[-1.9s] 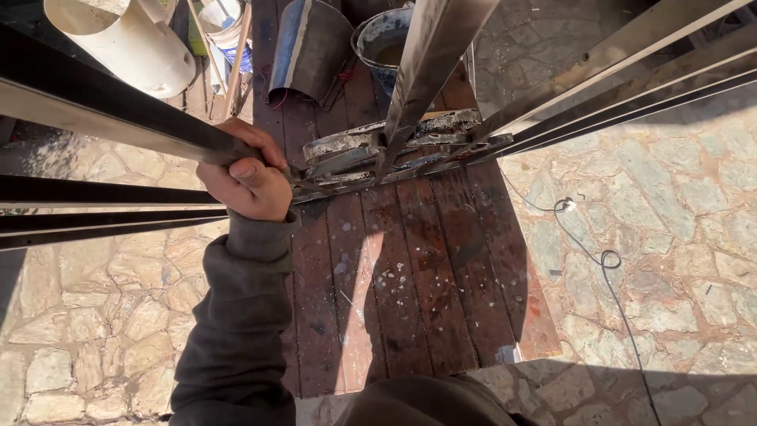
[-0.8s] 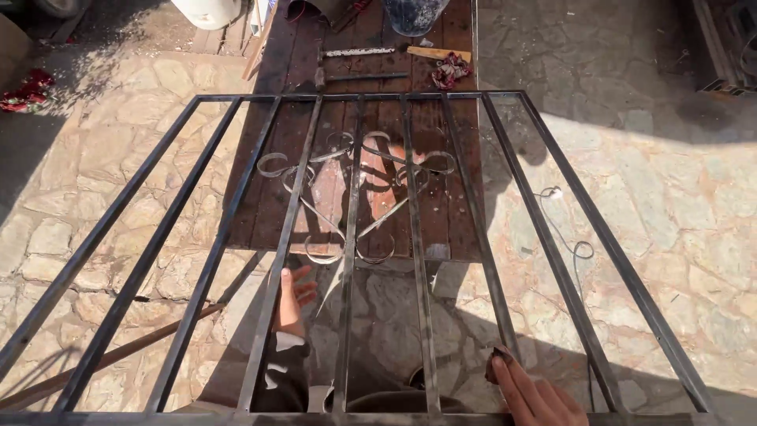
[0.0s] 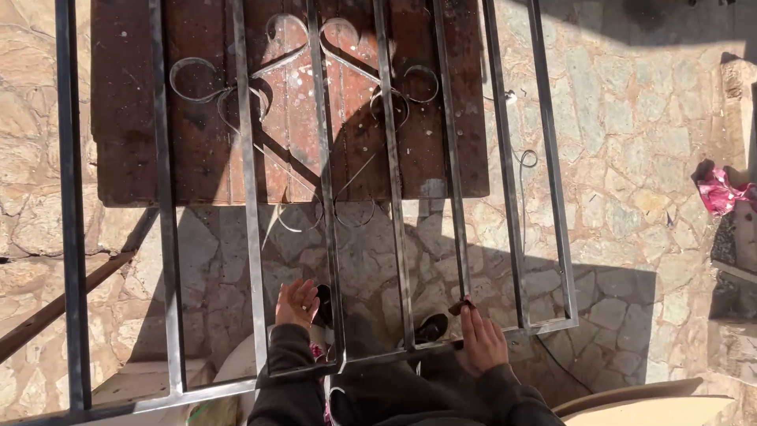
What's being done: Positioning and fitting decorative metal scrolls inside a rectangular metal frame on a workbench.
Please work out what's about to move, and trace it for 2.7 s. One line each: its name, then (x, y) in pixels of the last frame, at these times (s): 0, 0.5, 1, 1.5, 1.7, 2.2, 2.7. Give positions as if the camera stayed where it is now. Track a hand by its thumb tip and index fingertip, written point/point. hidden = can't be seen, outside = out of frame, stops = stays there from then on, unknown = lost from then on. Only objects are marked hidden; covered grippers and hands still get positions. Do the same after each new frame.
metal grille frame with scrolls: (322, 122) (303, 114) (283, 116) (290, 127) (283, 121) (334, 103) (334, 103)
small brown sandpaper piece: (461, 308) (511, 313) (711, 252) (677, 169) (671, 97) (539, 27) (437, 26)
left hand: (283, 285)/(301, 280) (275, 346)/(304, 313) (391, 346)/(393, 333) (416, 326)/(418, 329) (420, 321)/(419, 346) (549, 31)/(534, 30) (439, 30)/(433, 22)
right hand: (461, 343)/(467, 306) (508, 343)/(519, 309) (702, 267)/(709, 244) (679, 182)/(676, 164) (676, 110)/(667, 97) (547, 26)/(533, 25) outside

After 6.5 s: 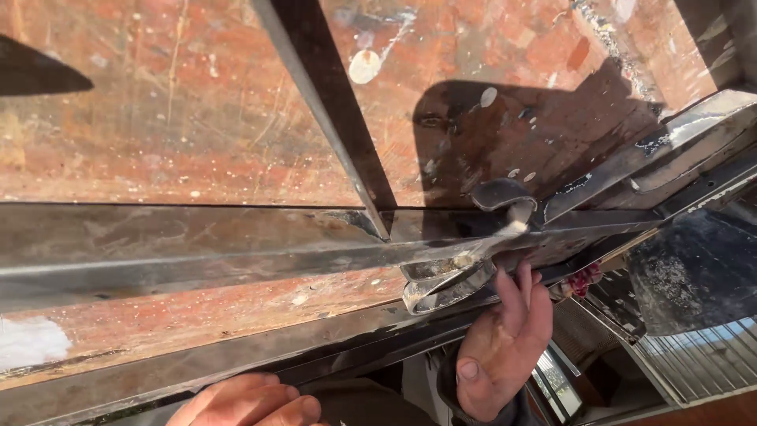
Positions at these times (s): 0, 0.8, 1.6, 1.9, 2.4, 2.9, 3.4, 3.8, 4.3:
small brown sandpaper piece: hidden (550, 382) (544, 281) (545, 326) (585, 354) (597, 337) (626, 315) (563, 348) (412, 395)
red and white checked rag: (581, 280) (581, 280) (581, 280) (581, 280) (581, 280) (581, 280) (575, 282) (608, 328) (511, 318)
right hand: (466, 357)/(546, 285) (487, 369)/(510, 330) (507, 326)/(517, 307) (541, 346)/(553, 324) (585, 368)/(585, 350) (581, 337)/(596, 334) (588, 313)/(600, 308) (633, 353)/(637, 347) (561, 357)/(592, 348)

